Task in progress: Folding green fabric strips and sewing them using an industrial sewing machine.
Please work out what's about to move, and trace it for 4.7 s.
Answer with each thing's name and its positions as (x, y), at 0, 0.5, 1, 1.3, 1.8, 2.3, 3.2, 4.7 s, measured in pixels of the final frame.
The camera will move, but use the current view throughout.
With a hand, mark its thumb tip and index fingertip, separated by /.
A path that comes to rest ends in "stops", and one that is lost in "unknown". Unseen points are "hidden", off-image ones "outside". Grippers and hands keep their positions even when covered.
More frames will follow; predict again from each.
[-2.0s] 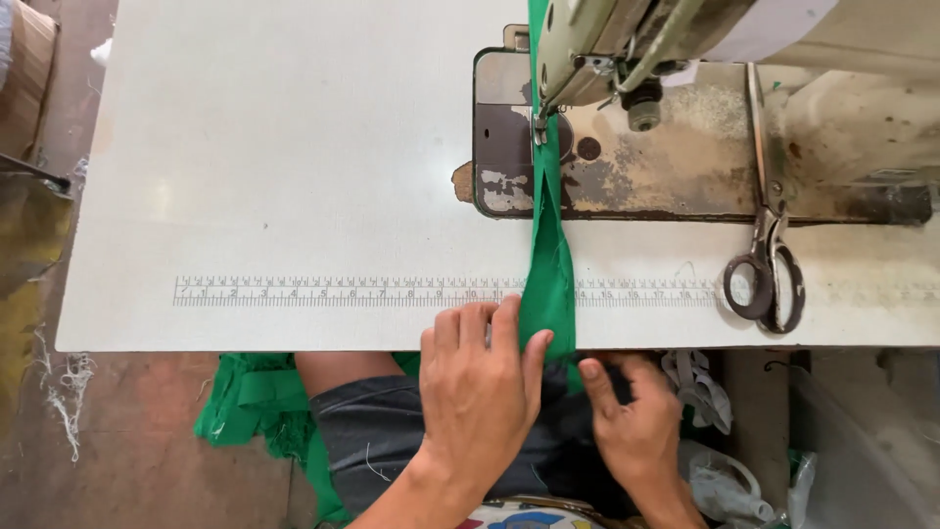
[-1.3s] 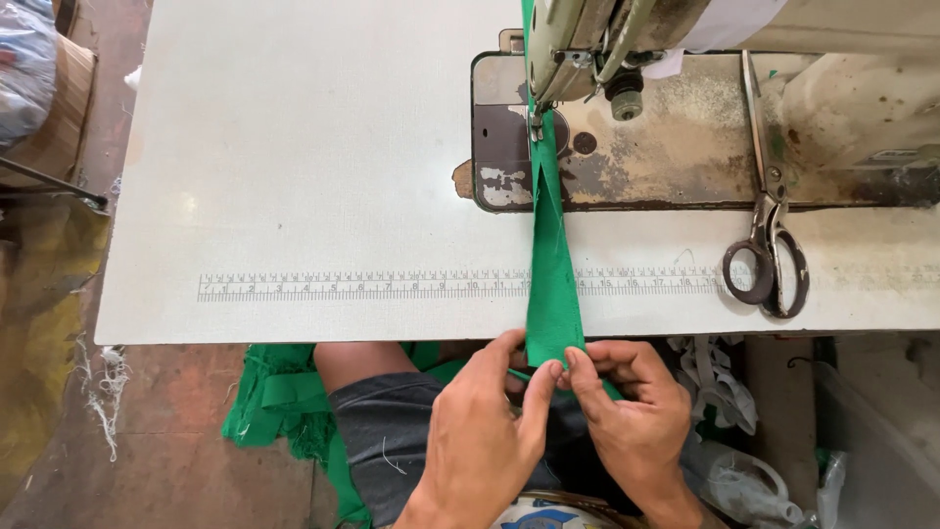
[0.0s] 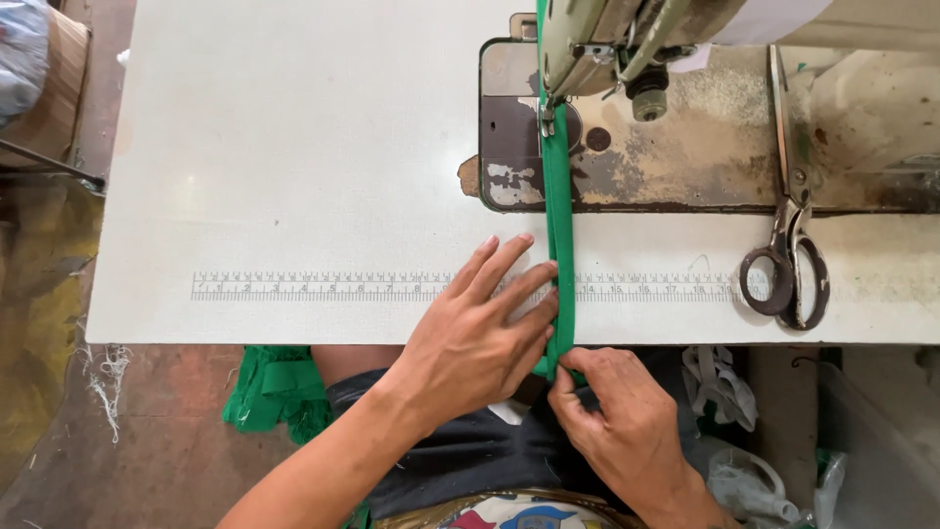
narrow folded green fabric strip: (558, 220) (588, 216) (616, 212) (632, 210) (557, 202) (558, 183) (554, 179) (558, 199)
left hand: (557, 333)/(556, 300) (770, 406)/(796, 385) (813, 425)/(866, 430) (631, 335)/(632, 322) (562, 318)/(552, 288) (557, 320)/(556, 270) (555, 327)/(557, 269) (551, 360)/(555, 318)

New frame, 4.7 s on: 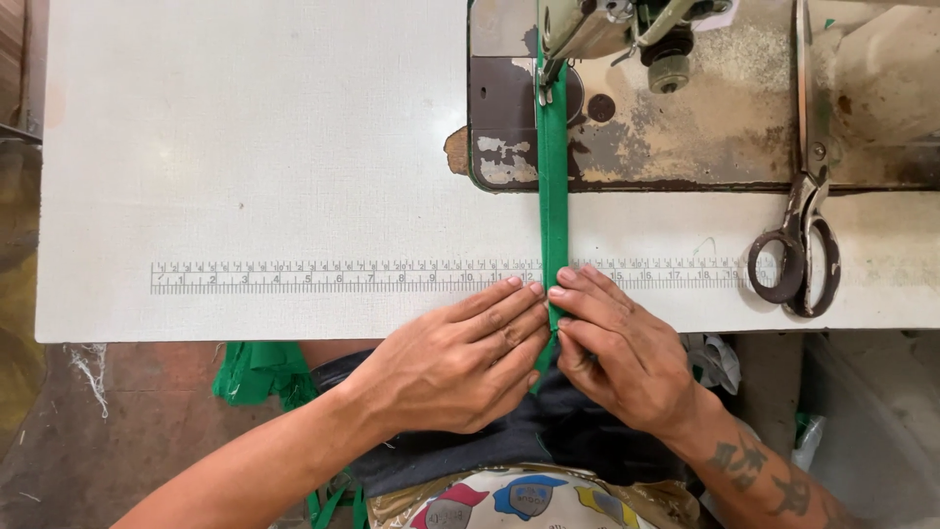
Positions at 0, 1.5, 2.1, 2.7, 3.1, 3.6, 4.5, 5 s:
narrow folded green fabric strip: (554, 191) (552, 132) (552, 149) (553, 147) (555, 149) (552, 143) (542, 27) (545, 4)
wide green fabric strip: hidden (523, 314) (534, 301) (538, 308) (539, 310) (519, 312) (511, 252) (515, 237)
left hand: (543, 372)/(548, 325) (549, 273)/(559, 211) (552, 330)/(544, 255) (549, 331)/(548, 261) (556, 337)/(547, 262) (507, 47)/outside outside outside
right hand: (556, 340)/(560, 322) (555, 271)/(565, 269) (565, 264)/(568, 257) (559, 269)/(563, 261) (558, 299)/(553, 260) (555, 299)/(549, 263) (547, 183)/(537, 155) (542, 155)/(545, 117)

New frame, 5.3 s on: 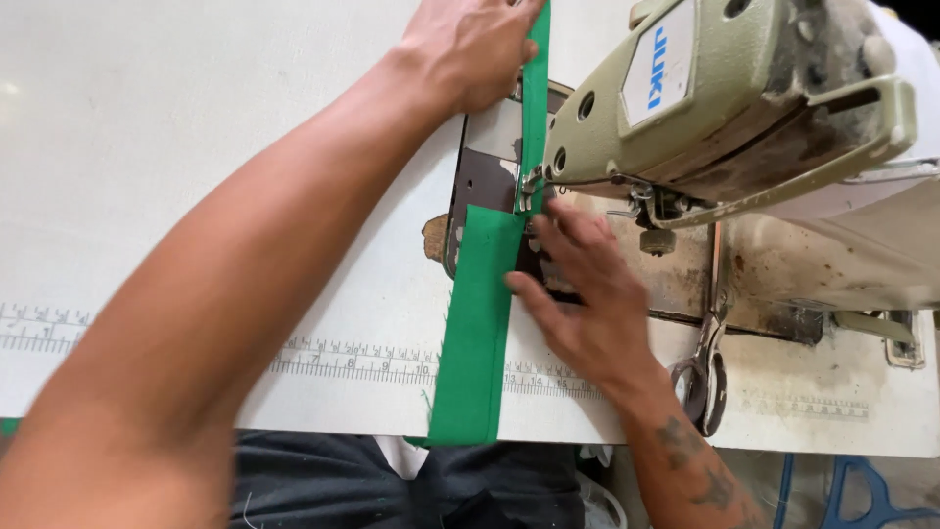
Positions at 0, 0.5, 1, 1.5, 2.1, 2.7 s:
narrow folded green fabric strip: (535, 110) (535, 71) stops
wide green fabric strip: (476, 329) (473, 340) (473, 336) (470, 336) (441, 369) (459, 366)
metal scissors with dark handles: (711, 326) (711, 328) (678, 274) (670, 268) (747, 318) (747, 318)
left hand: (528, 45)/(532, 12) (537, 262)/(550, 141) (534, 262)/(546, 141) (534, 268)/(546, 134) (506, 323)/(509, 204) (520, 329)/(522, 198)
right hand: (511, 284)/(537, 219) (697, 232)/(717, 254) (633, 275)/(633, 261) (592, 261)/(617, 244) (591, 266)/(603, 217) (537, 260)/(540, 213)

